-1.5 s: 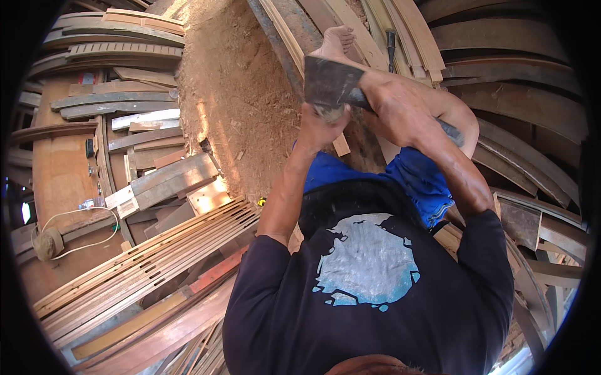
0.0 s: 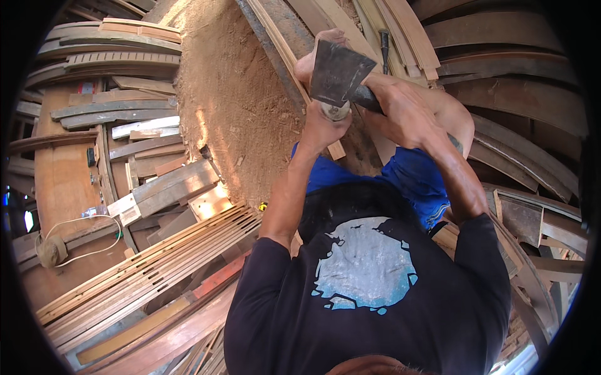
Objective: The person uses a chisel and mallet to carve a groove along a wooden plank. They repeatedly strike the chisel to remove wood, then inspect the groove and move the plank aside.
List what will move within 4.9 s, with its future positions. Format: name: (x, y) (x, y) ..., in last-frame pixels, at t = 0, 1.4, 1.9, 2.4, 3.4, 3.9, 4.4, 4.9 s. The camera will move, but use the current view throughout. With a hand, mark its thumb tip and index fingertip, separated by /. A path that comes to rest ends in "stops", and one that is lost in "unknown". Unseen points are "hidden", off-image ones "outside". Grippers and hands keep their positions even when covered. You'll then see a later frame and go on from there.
steel hatchet used as a mallet: (340, 73) (337, 91) (335, 72) (363, 44) (327, 38) (270, 52) (301, 86) (335, 27)
wide-blade chisel with wooden cap: (334, 110) (326, 127) (322, 107) (290, 75) (281, 116) (285, 113) (316, 112) (293, 112)
left hand: (353, 104)/(347, 91) (344, 123)/(338, 110) (342, 104)/(332, 90) (308, 79)/(295, 62) (300, 103)/(292, 105) (305, 103)/(293, 102) (335, 107)/(325, 102) (315, 103)/(308, 105)
right hand: (372, 102)/(368, 86) (363, 125)/(364, 109) (354, 108)/(354, 90) (355, 109)/(353, 84) (311, 102)/(317, 79) (301, 88)/(301, 76) (347, 97)/(341, 83) (318, 89)/(313, 68)

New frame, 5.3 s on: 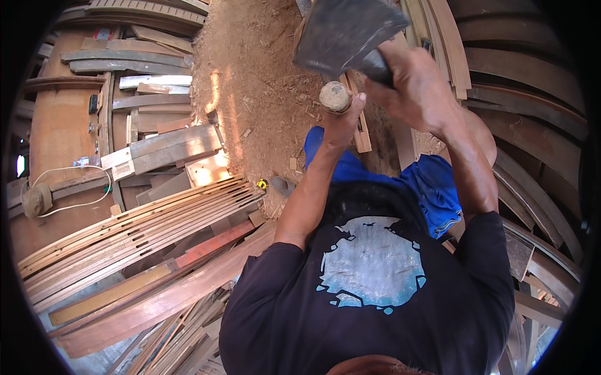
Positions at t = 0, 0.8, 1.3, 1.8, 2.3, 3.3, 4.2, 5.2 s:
steel hatchet used as a mallet: (347, 33) (374, 75) (365, 78) (379, 76) (382, 80) (444, 127) (444, 42) (439, 68)
wide-blade chisel with wooden cap: (336, 98) (355, 110) (350, 103) (348, 96) (353, 108) (387, 103) (432, 82) (417, 74)
long grooved wooden plank: (351, 84) (351, 84) (351, 84) (351, 84) (351, 84) (351, 84) (329, 44) (337, 50)
left hand: (360, 96)/(353, 97) (377, 113)/(371, 101) (377, 103)/(370, 89) (376, 100)/(368, 97) (378, 113)/(368, 107) (407, 122)/(424, 106) (362, 116)/(337, 98) (365, 124)/(341, 102)
right hand: (372, 82)/(368, 60) (401, 103)/(392, 81) (395, 111)/(390, 93) (402, 108)/(400, 87) (402, 113)/(404, 94) (417, 137)/(411, 133) (432, 62)/(431, 60) (428, 81)/(436, 85)

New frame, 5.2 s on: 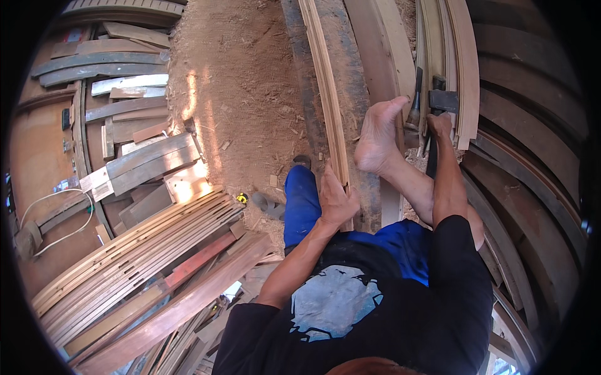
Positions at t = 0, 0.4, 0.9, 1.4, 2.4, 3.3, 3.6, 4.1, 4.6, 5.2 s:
steel hatchet used as a mallet: (444, 101) (482, 84) (399, 219) (429, 223) (379, 225) (437, 235) (455, 261) (503, 321) (506, 314) (469, 268)
narrow chisel with dark handle: (438, 86) (483, 84) (383, 352) (334, 313) (352, 286) (358, 312) outside (340, 353) (346, 325) (378, 340)
long grooved wooden plank: (329, 94) (329, 105) (355, 273) stops
left hand: (351, 186)/(326, 158) (350, 174)/(324, 149) (377, 225)/(399, 201) (345, 192)/(337, 181) (368, 199)/(368, 193) (374, 280)/(369, 279) (372, 284)/(364, 278) (368, 209)/(353, 208) (364, 196)/(351, 197) (394, 225)/(397, 215)
right hand: (428, 115)/(436, 118) (464, 113)/(468, 107) (377, 252)/(378, 234) (397, 243)/(401, 234) (409, 249)/(419, 238) (395, 272)/(402, 257) (402, 293)/(412, 275) (442, 325)/(454, 304) (442, 320)/(455, 299) (430, 282)/(443, 280)

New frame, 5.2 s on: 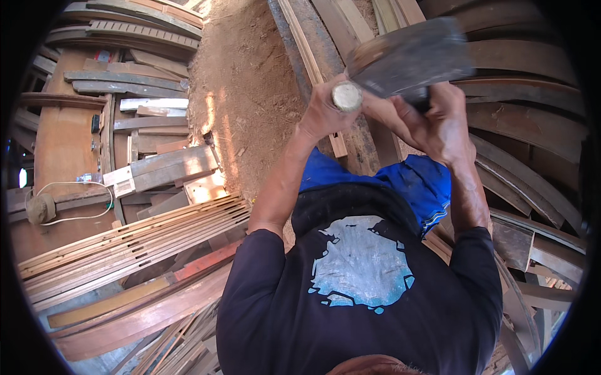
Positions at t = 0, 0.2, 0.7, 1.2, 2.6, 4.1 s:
steel hatchet used as a mallet: (410, 58) (392, 63) (356, 63) (353, 77) (403, 172) (400, 160)
narrow chisel with dark handle: (346, 97) (345, 93) (338, 95) hidden (306, 77) (303, 85)
left hand: (364, 99)/(359, 84) (362, 95)/(356, 86) (357, 97)/(352, 86) (336, 91)/(330, 79) (309, 46)/(304, 49) (322, 69)/(312, 69)
right hand: (398, 98)/(403, 84) (393, 93)/(397, 76) (378, 98)/(387, 83) (359, 121)/(362, 109) (370, 160)/(376, 158) (367, 153)/(373, 151)

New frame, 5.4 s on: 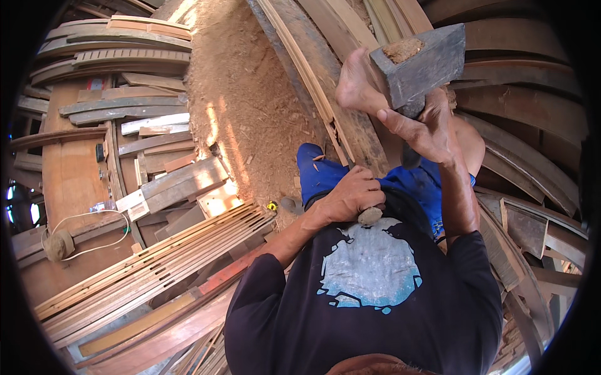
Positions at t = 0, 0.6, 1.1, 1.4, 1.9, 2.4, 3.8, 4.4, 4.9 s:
steel hatchet used as a mallet: (419, 66) (470, 88) (472, 86) (376, 78) (367, 142) stops
narrow chisel with dark handle: (363, 202) (292, 108) (316, 117) (317, 122) (297, 82) (304, 86) (414, 74) (417, 71) (418, 81)
left hand: (380, 208)/(379, 203) (310, 90)/(299, 86) (331, 102)/(317, 91) (334, 104)/(321, 93) (303, 61)/(287, 60) (292, 52)/(297, 57) (346, 143)/(320, 127) (358, 152)/(331, 131) (356, 156)/(330, 133)
right hand: (382, 111)/(379, 91) (401, 128)/(407, 108) (390, 116)/(395, 101) (375, 125)/(382, 114) (371, 167)/(376, 165) (371, 166)/(378, 160) (410, 77)/(412, 63) (416, 77)/(419, 65) (418, 87)/(415, 82)

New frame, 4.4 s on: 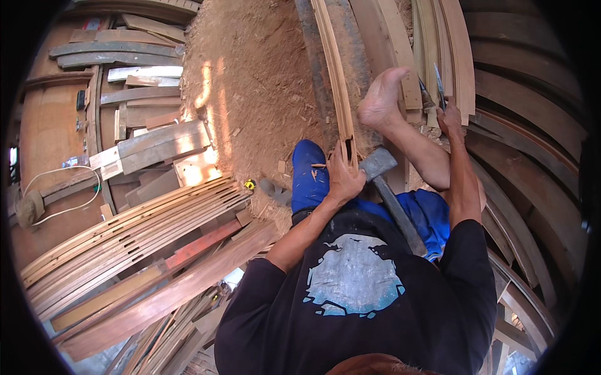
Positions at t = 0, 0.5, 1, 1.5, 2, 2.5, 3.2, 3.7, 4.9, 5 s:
steel hatchet used as a mallet: (377, 164) (377, 164) (377, 164) (377, 164) (377, 164) (377, 164) (378, 170) (340, 195) (372, 147) (372, 151)
narrow chisel with dark handle: (443, 103) (438, 110) (441, 98) (440, 121) stops
long grooved wooden plank: (337, 80) (335, 83) (331, 59) (333, 58) (378, 71) (327, 104) (313, 105) (317, 109) (318, 99) (318, 96)
left hand: (362, 170)/(340, 140) (359, 173)/(338, 143) (357, 170)/(342, 140) (348, 172)/(342, 153) (396, 193)/(396, 175) (323, 175)/(356, 183) (319, 184)/(338, 190) (307, 183)/(339, 179) (319, 183)/(335, 182) (319, 180)/(335, 183)
right hand: (439, 108)/(446, 98) (435, 115)/(434, 109) (426, 114)/(430, 106) (355, 150)/(352, 144) (414, 183)/(407, 177) (362, 217)/(363, 199) (375, 201)/(378, 185) (355, 209)/(358, 196) (369, 183)/(373, 178) (369, 183)/(373, 181)

